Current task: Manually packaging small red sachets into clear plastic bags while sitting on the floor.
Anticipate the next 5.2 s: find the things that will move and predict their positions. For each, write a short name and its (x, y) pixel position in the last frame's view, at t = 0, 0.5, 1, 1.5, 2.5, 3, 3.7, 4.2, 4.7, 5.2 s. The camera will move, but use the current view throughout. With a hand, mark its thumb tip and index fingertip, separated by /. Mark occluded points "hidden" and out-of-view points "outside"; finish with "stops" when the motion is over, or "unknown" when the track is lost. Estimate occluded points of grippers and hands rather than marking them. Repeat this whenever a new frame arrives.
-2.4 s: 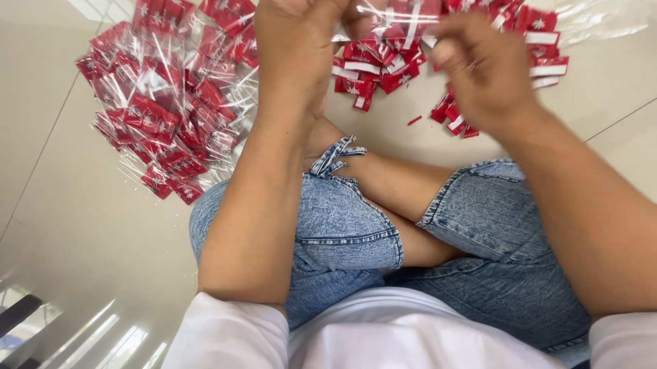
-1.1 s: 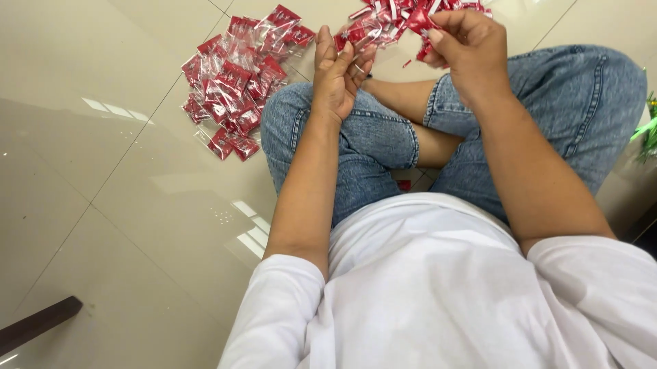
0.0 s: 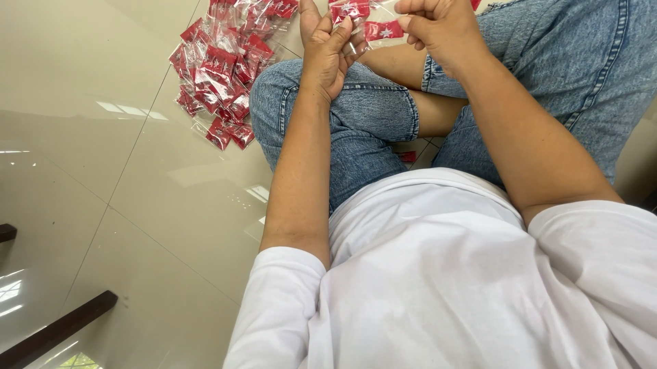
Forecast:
clear plastic bag with red sachets: (364, 21) (371, 28) (370, 24) (346, 12) outside outside outside outside outside outside
small red sachet: (384, 31) (368, 31) (366, 28) hidden hidden hidden hidden hidden hidden hidden
left hand: (346, 23)/(344, 7) (360, 29)/(359, 10) (361, 26)/(363, 11) (335, 17)/outside (309, 8)/(296, 4) (318, 5)/outside (327, 7)/(304, 7) (318, 5)/outside (323, 3)/outside (343, 6)/outside
right hand: (404, 23)/(397, 10) (385, 31)/(396, 36) (379, 35)/(380, 31) (375, 13)/(374, 8) (387, 2)/(391, 2) outside outside outside outside outside

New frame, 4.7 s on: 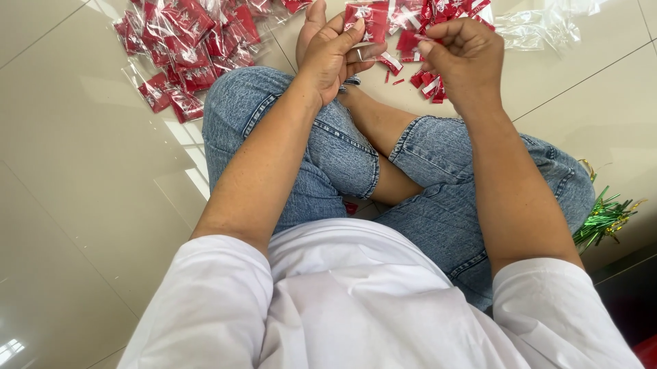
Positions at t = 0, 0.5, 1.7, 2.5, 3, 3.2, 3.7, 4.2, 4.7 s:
clear plastic bag with red sachets: (378, 25) (388, 42) (404, 38) (401, 41) (401, 52) (394, 59) (397, 68) (401, 68) outside
small red sachet: (412, 45) (396, 49) (397, 53) (395, 54) hidden hidden hidden hidden hidden
left hand: (359, 25)/(363, 14) (375, 42)/(383, 30) (383, 50)/(388, 36) (388, 54)/(388, 33) (388, 55)/(388, 39) (386, 53)/(387, 46) (387, 58)/(389, 53) (391, 55)/(393, 61) outside
right hand: (425, 44)/(430, 34) (408, 62)/(409, 54) (402, 64)/(410, 55) (401, 63)/(410, 56) (399, 61)/(408, 50) (416, 44)/(423, 45) (423, 61)/(427, 59) (422, 56)/(430, 59) (451, 28)/(458, 39)

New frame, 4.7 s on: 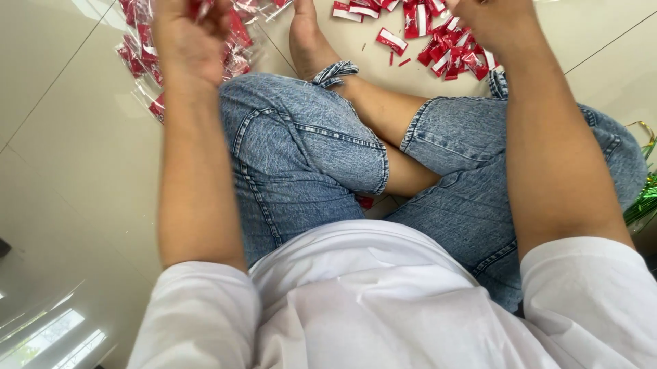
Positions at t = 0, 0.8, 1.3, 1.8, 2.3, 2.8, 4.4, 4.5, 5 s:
clear plastic bag with red sachets: (205, 12) (189, 47) (187, 37) stops
empty clear plastic bag: hidden hidden hidden hidden (440, 40) (433, 52) hidden hidden (441, 45)
left hand: outside (164, 20)/(163, 21) (393, 46)/(395, 35) (418, 17)/outside (417, 27)/(422, 21) (422, 20)/(422, 30) unknown
right hand: (455, 2)/(464, 12) (415, 39)/(413, 26) unknown

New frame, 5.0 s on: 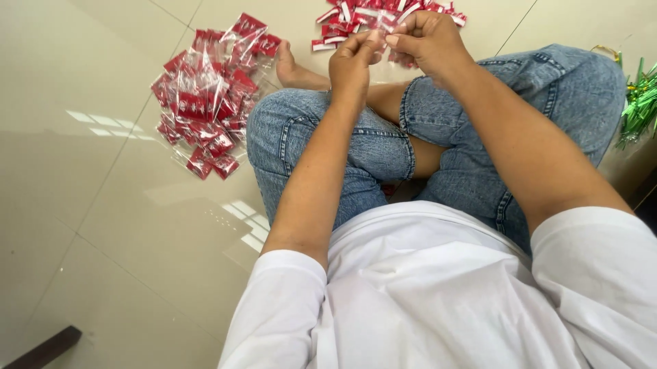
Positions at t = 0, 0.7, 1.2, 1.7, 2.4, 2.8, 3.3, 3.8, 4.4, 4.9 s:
empty clear plastic bag: (388, 43) (380, 48) (380, 51) (383, 72) (395, 65) (390, 13) outside outside (392, 3) (392, 20)
left hand: (375, 41)/(376, 33) (363, 43)/(365, 45) (361, 55)/(362, 61) (366, 45)/(374, 62) (377, 43)/(378, 38) outside outside outside (414, 26)/outside (409, 44)/outside
right hand: (391, 42)/(396, 39) (391, 42)/(394, 49) (398, 43)/(397, 56) (397, 58)/(402, 62) (406, 48)/(407, 41) (404, 4)/outside outside outside outside (400, 15)/(393, 6)

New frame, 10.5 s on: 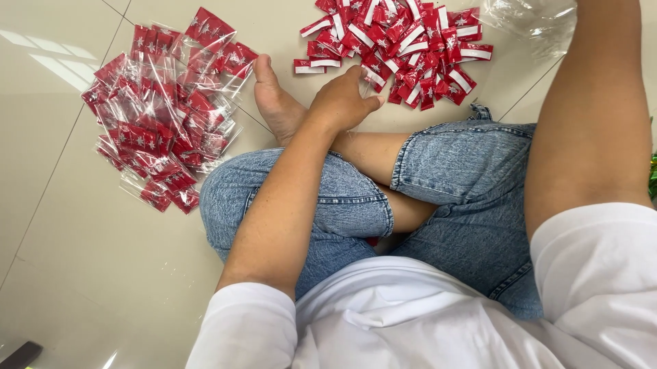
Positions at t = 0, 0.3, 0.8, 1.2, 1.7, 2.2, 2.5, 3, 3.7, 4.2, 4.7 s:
empty clear plastic bag: (370, 84) (366, 83) (370, 78) (379, 75) (378, 70) (374, 76) (374, 45) (374, 40) (381, 46) (380, 65) (380, 70)
bunch of empty clear plastic bags: hidden (481, 28) hidden hidden hidden (507, 33) stops
left hand: (376, 103)/(360, 74) (372, 101)/(357, 73) (381, 98)/(362, 66) (389, 92)/(371, 52) (382, 88)/(365, 44) (382, 97)/(373, 40) (384, 63)/(347, 20) (353, 47)/(353, 36) (385, 75)/(353, 9) (390, 84)/(367, 24) (386, 87)/(373, 36)

